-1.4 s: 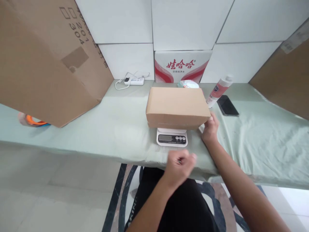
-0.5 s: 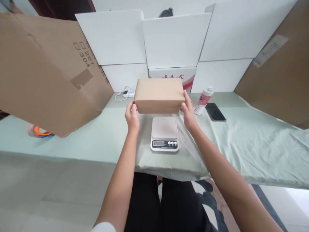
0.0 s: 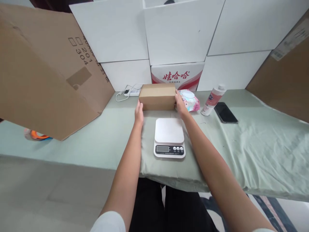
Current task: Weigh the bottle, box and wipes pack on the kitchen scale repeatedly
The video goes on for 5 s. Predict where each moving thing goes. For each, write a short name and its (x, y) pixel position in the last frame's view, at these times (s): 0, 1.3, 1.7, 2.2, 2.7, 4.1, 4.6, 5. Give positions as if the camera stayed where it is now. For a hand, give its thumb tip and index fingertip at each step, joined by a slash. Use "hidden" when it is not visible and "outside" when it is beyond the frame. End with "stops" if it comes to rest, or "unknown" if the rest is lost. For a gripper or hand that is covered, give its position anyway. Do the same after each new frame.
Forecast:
teal and pink wipes pack: (189, 101) (185, 95) (180, 102) (164, 123) (165, 129) (183, 103) (180, 105) (182, 110)
left hand: (141, 103)/(138, 98) (138, 102)/(136, 99) (142, 103)/(141, 96) (161, 132)/(160, 108) (155, 138)/(151, 113) (152, 124)/(151, 109) (152, 123)/(152, 111) (153, 120)/(154, 115)
right hand: (175, 92)/(173, 88) (191, 88)/(191, 88) (197, 103)/(197, 94) (176, 131)/(175, 112) (178, 138)/(176, 110) (183, 98)/(191, 90) (182, 98)/(188, 94) (203, 103)/(208, 99)

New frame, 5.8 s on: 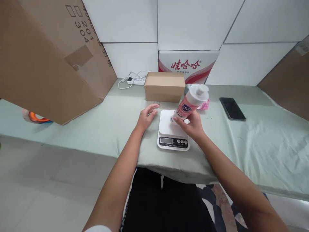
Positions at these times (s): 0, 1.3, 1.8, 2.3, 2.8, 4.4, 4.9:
small brown cardboard box: (165, 86) (165, 86) (165, 86) (165, 86) (165, 86) (167, 82) (178, 109)
white bottle with pink label: (189, 105) (177, 108) (177, 108) (178, 108) (232, 95) (229, 98) (229, 98)
left hand: (158, 110)/(158, 106) (157, 109)/(157, 107) (157, 110)/(157, 107) (157, 109)/(157, 107) (156, 110)/(157, 108) (135, 96)/(141, 88) (143, 127)/(146, 114)
right hand: (172, 118)/(178, 114) (192, 107)/(201, 117) (191, 108)/(201, 117) (172, 120)/(176, 110) (213, 101)/(224, 98) (188, 95)/(196, 76) (201, 127)/(207, 110)

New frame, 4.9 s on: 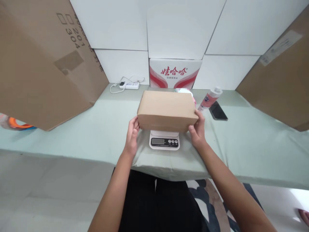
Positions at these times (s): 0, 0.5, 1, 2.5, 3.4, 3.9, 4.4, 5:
small brown cardboard box: (168, 111) (169, 111) (169, 110) (155, 86) (156, 89) stops
teal and pink wipes pack: (185, 92) (185, 92) (185, 92) (185, 92) (183, 100) (185, 94) (188, 84) (165, 117)
left hand: (135, 128)/(138, 116) (135, 127)/(139, 116) (137, 127)/(140, 116) (135, 87)/(138, 87) (132, 93)/(132, 91) (133, 94)/(134, 91) (149, 101)/(137, 89) (149, 102)/(137, 90)
right hand: (188, 126)/(193, 111) (193, 125)/(196, 109) (191, 123)/(194, 108) (171, 83)/(172, 80) (178, 100)/(187, 91) unknown

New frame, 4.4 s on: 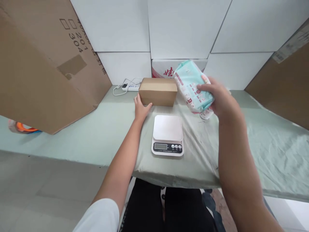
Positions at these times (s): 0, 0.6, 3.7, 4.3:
teal and pink wipes pack: (193, 86) (168, 122) (183, 102) (183, 102)
white bottle with pink label: (208, 113) (208, 113) (216, 103) (175, 106)
right hand: (195, 88)/(194, 81) (172, 128)/(163, 109) (206, 105)/(214, 100) (164, 113)/(172, 110)

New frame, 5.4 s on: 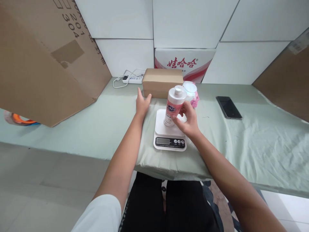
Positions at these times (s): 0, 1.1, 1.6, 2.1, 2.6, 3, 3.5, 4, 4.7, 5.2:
teal and pink wipes pack: (191, 94) (191, 94) (191, 94) (187, 91) (195, 84) (207, 72) (189, 98) (170, 115) (170, 116) (173, 116)
white bottle with pink label: (174, 106) (219, 93) (221, 91) stops
left hand: (151, 95)/(139, 86) (151, 95)/(140, 87) (151, 95)/(141, 86) (151, 94)/(141, 87) (151, 95)/(141, 87) (152, 94)/(142, 86) (152, 94)/(142, 85) (151, 95)/(143, 86) (153, 95)/(146, 86) (152, 95)/(145, 87)
right hand: (170, 116)/(175, 105) (208, 99)/(218, 92) (192, 97)/(206, 84) (178, 98)/(195, 84) unknown

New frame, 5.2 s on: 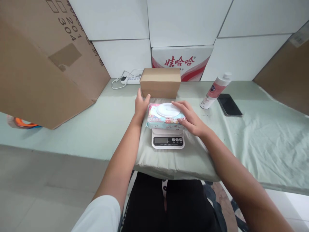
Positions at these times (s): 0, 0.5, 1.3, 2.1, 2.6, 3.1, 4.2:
teal and pink wipes pack: (166, 115) (167, 116) (169, 116) (174, 116) (193, 92) (197, 105) (218, 118)
left hand: (150, 95)/(143, 87) (157, 101)/(151, 108) (156, 94)/(157, 108) unknown
right hand: (177, 120)/(170, 103) (177, 120)/(171, 103) (178, 123)/(172, 103) (169, 118)/(165, 103) (190, 85)/(199, 79) (191, 99)/(197, 94) (183, 77)/(185, 72)

